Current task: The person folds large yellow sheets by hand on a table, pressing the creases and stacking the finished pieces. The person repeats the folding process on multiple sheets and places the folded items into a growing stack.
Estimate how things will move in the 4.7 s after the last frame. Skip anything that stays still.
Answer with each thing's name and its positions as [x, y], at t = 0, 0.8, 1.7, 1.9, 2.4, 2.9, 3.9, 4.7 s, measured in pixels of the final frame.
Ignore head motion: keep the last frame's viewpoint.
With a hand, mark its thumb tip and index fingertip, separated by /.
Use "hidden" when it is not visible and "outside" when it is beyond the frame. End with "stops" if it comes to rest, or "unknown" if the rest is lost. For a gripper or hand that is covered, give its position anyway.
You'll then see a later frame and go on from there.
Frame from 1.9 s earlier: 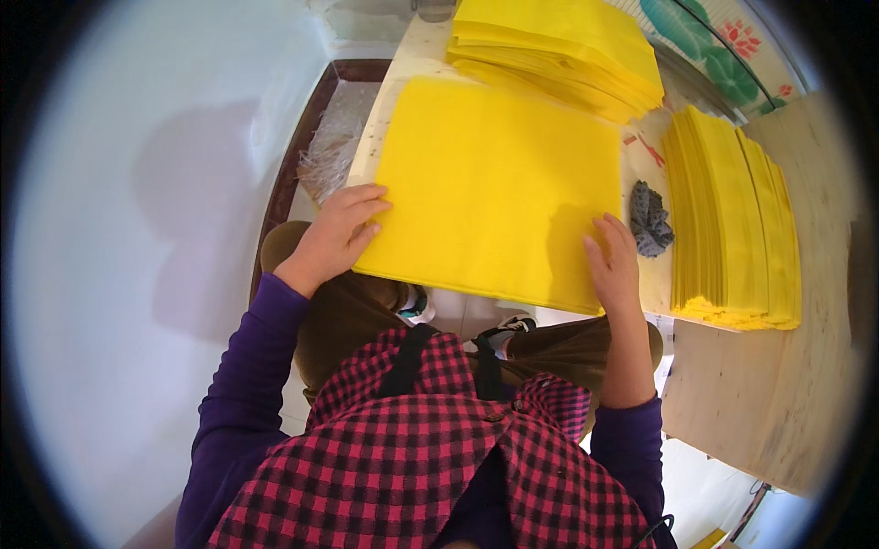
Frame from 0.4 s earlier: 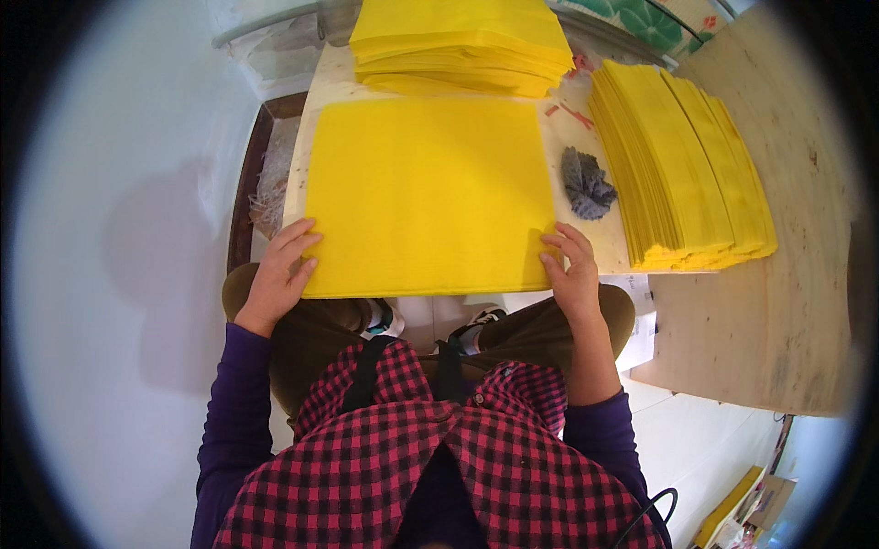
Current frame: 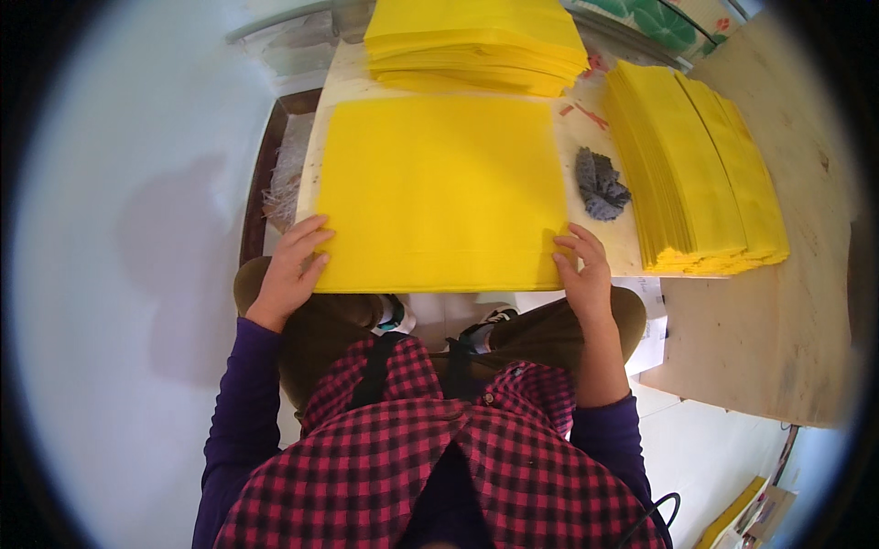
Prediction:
left hand: [322, 258]/[329, 234] [281, 224]/[305, 204] [286, 229]/[305, 208] [298, 234]/[314, 226] [326, 206]/[334, 209] [327, 215]/[335, 214] [326, 235]/[337, 226] [367, 244]/[379, 237]
right hand: [559, 257]/[560, 241] [581, 237]/[586, 216] [585, 228]/[580, 210] [579, 236]/[568, 226] [541, 208]/[540, 200] [545, 210]/[544, 202] [565, 250]/[565, 240] [583, 203]/[588, 206]

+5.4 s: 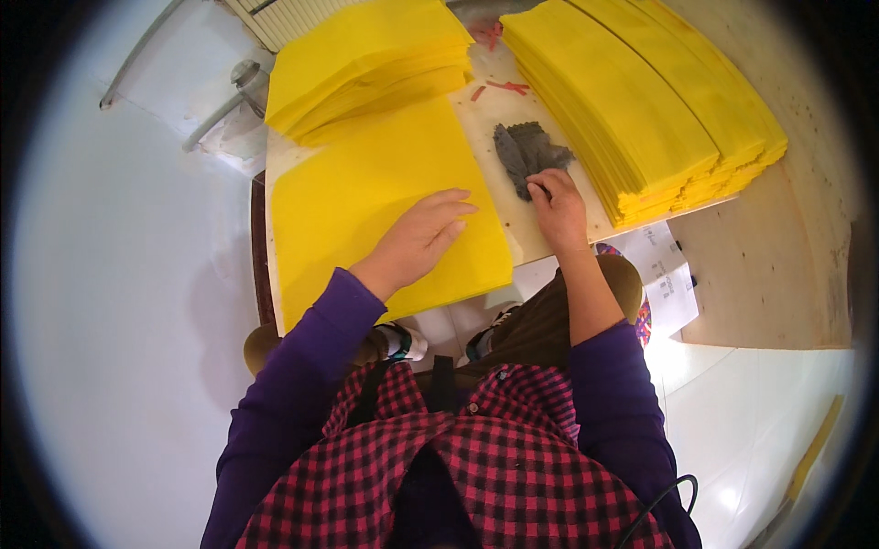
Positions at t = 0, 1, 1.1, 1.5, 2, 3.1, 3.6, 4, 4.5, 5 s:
left hand: [459, 227]/[472, 210] [481, 261]/[483, 220] [481, 260]/[483, 219] [481, 260]/[483, 221] [480, 260]/[482, 221] [485, 269]/[487, 220] [470, 253]/[478, 224] [475, 258]/[478, 219] [467, 246]/[472, 226] [469, 245]/[475, 222]
right hand: [532, 186]/[533, 181] [536, 187]/[540, 186] [538, 187]/[540, 182] [529, 245]/[532, 228] [507, 267]/[518, 234] [500, 244]/[508, 225] [506, 240]/[509, 214] [490, 222]/[492, 212] [539, 198]/[542, 186] [520, 260]/[517, 243]

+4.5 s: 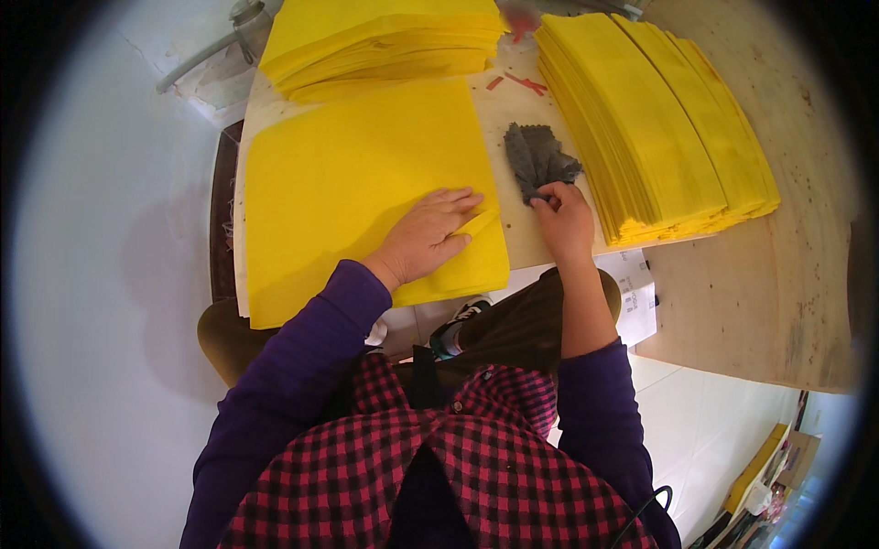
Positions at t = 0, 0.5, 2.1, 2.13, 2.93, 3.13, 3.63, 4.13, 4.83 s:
left hand: [463, 241]/[469, 220] [464, 240]/[473, 217] [456, 247]/[477, 219] [455, 247]/[476, 219] [456, 251]/[471, 224] [457, 251]/[472, 224] [463, 254]/[479, 225] [467, 258]/[478, 217] [452, 242]/[443, 233]
right hand: [537, 203]/[542, 191] [513, 263]/[513, 245] [508, 252]/[511, 237] [507, 260]/[509, 243] [500, 276]/[499, 262] [501, 270]/[501, 264] [503, 254]/[506, 251] [486, 230]/[492, 225] [532, 204]/[545, 198]

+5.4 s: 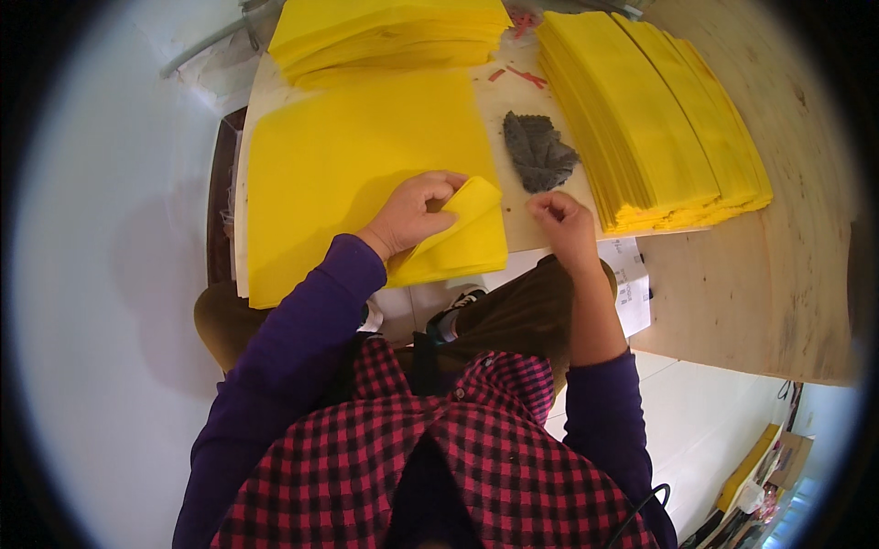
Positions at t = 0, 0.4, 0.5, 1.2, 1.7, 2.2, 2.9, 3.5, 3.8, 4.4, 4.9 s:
large yellow paper sheets: [369, 176] [369, 177] [370, 177] [369, 177] [369, 176] [369, 175] [366, 175] [361, 173] [354, 171] [360, 158] [360, 153]
left hand: [453, 219]/[450, 210] [455, 220]/[451, 211] [455, 221]/[451, 212] [458, 226]/[453, 215] [466, 236]/[472, 205] [467, 231]/[470, 208] [464, 228]/[470, 185] [263, 275]/[274, 250] [262, 248]/[261, 243] [268, 217]/[273, 225] [266, 215]/[268, 228]
right hand: [529, 212]/[529, 205] [499, 256]/[500, 240] [502, 255]/[503, 242] [504, 241]/[508, 237] [492, 213]/[498, 207] [502, 220]/[497, 187] [505, 212]/[484, 203] [496, 210]/[491, 200] [502, 202]/[499, 196] [497, 175]/[497, 181] [500, 163]/[497, 164]

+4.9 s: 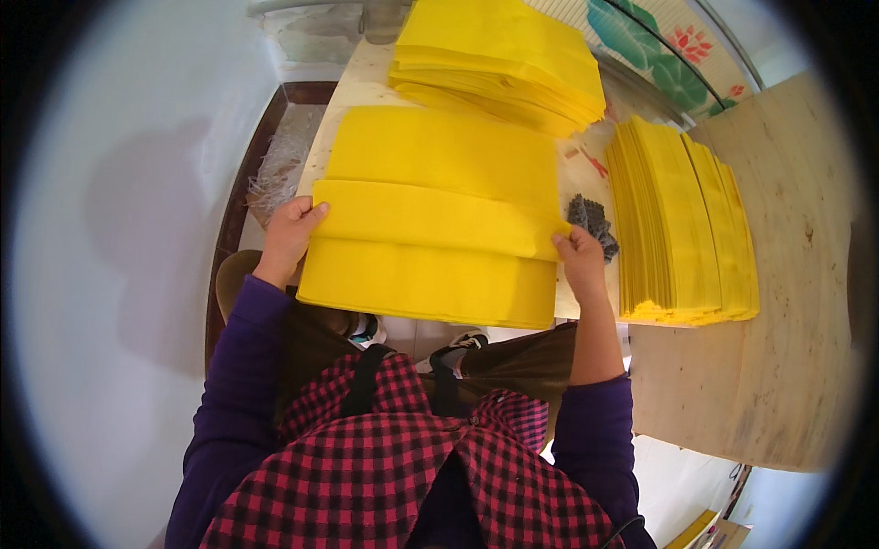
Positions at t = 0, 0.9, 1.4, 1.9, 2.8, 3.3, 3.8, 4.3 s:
left hand: [325, 205]/[322, 219] [322, 206]/[327, 210] [329, 212]/[333, 208] [332, 218]/[335, 205] [306, 192]/[316, 207] [310, 196]/[317, 203] stops
right hand: [555, 235]/[552, 233] [578, 244]/[584, 239] [553, 242]/[565, 228] [496, 249]/[512, 205] [583, 257]/[581, 261] [579, 244]/[582, 247] [547, 239]/[554, 248] [542, 255]/[564, 229]

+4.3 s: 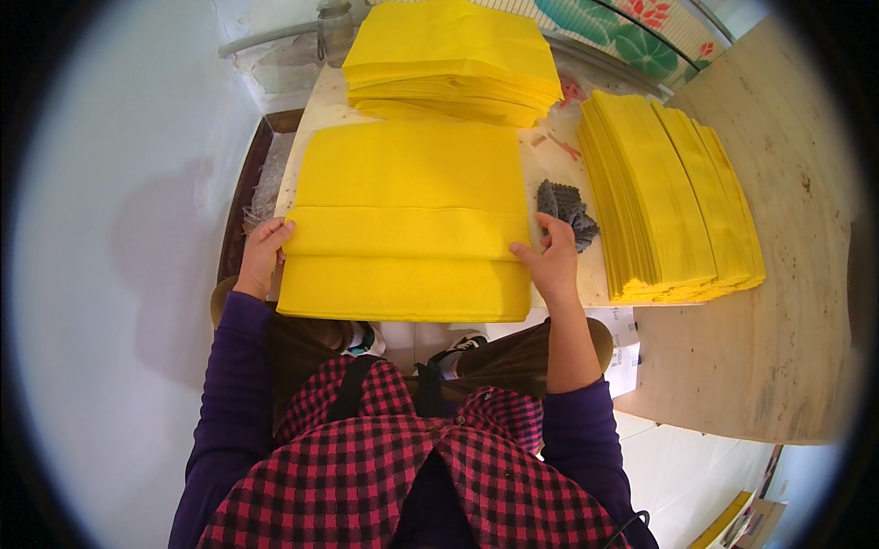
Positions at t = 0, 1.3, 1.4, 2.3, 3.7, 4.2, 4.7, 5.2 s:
right hand: [517, 247]/[537, 217] [520, 241]/[522, 231] [522, 239]/[524, 230] [524, 287]/[528, 282] [526, 301]/[533, 274] [524, 246]/[528, 227] [526, 240]/[530, 229] [560, 231]/[563, 233]

